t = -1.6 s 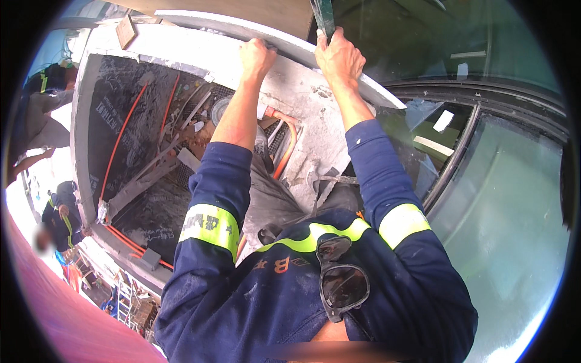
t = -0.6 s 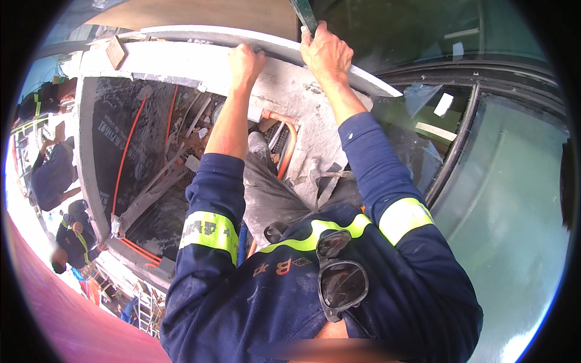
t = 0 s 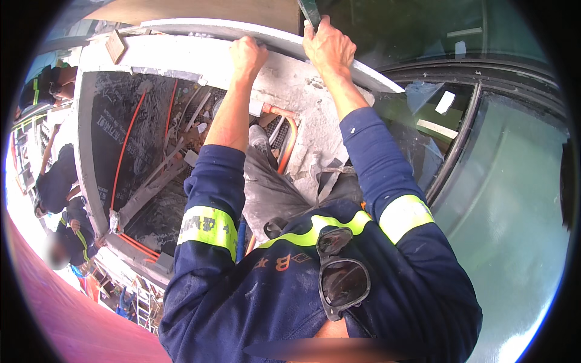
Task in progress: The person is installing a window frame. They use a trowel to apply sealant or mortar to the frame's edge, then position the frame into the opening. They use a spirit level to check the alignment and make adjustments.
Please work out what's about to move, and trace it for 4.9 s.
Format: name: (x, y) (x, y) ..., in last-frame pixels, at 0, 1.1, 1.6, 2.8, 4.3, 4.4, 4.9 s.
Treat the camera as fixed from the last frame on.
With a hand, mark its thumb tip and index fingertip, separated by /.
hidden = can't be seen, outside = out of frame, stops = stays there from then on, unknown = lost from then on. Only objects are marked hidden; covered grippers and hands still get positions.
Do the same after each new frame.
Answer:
green spirit level: hidden (303, 7) outside (250, 26) (233, 52) (232, 50) (242, 39)
left hand: (263, 46)/(254, 48) (260, 49)/(255, 47) (261, 51)/(253, 45) outside (225, 54)/(209, 46) (225, 54)/(208, 46) (228, 48)/(207, 43)

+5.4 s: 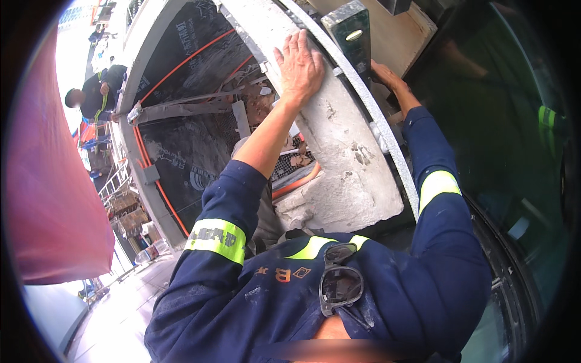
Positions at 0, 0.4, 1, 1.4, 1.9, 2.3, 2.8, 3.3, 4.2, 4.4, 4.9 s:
green spirit level: (355, 47) (337, 49) (332, 52) (330, 51) (383, 70) (437, 82) hidden (58, 129) (150, 235) (168, 239) (179, 237)
left hand: (316, 53)/(301, 32) (308, 52)/(294, 34) (312, 53)/(291, 32) (304, 59)/(292, 39) (319, 56)/(304, 32) (328, 55)/(313, 32) (322, 51)/(330, 45) (49, 103)/(69, 65) (159, 230)/(161, 226) (175, 241)/(178, 238) (186, 243)/(185, 244)
right hand: (366, 56)/(368, 65) (360, 58)/(361, 62) (359, 60)/(357, 62) (356, 62)/(355, 65) (369, 84)/(365, 73) (385, 79)/(383, 63) unknown

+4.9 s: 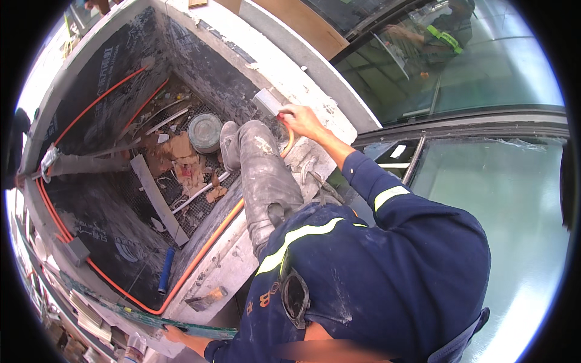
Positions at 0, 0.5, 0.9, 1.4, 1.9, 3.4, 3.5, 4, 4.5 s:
green spirit level: (150, 320) (166, 337) stops
left hand: (162, 323)/(159, 328) (148, 260)/(134, 259) (291, 82)/(282, 67) (286, 89)/(278, 71) (277, 101)/(262, 84) (288, 80)/(279, 66) (292, 76)/(277, 61) (285, 72)/(272, 58) (287, 73)/(276, 60)
right hand: (283, 117)/(280, 112) (333, 113)/(330, 114) (346, 97)/(338, 101) (298, 126)/(292, 130) (297, 117)/(288, 116) (319, 142)/(311, 145) (324, 150)/(316, 152) (315, 148)/(307, 148) (351, 145)/(343, 138)

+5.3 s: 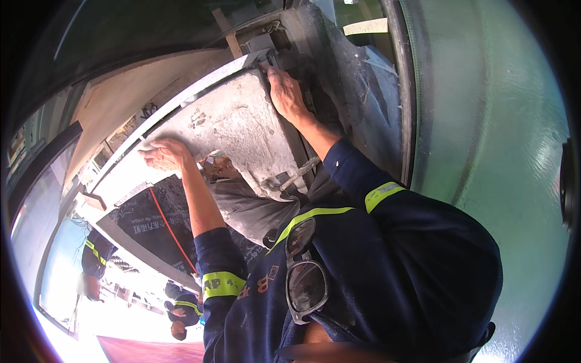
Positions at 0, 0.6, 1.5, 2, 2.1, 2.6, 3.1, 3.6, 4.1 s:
mortar-stained hammer: (296, 175) (296, 175) (296, 175) (289, 173) (291, 167) (270, 236) (255, 284) (249, 275) (233, 263)
small dark tile piece: hidden hidden hidden hidden hidden (244, 249) (247, 262) (247, 249) (247, 235)
left hand: (153, 141)/(138, 153) (152, 141)/(139, 151) (156, 135)/(142, 147) (225, 179)/(218, 175) (240, 194)/(232, 188) (242, 249)/(235, 248) (245, 267)/(240, 260) (270, 260)/(267, 251) (247, 244)/(243, 231)
right hand: (272, 71)/(261, 66) (274, 80)/(266, 74) (281, 89)/(277, 91) (292, 169)/(289, 153) (302, 163)/(297, 147) (277, 146)/(272, 139) (254, 270)/(249, 272) (259, 267)/(258, 257) (235, 251)/(234, 242)

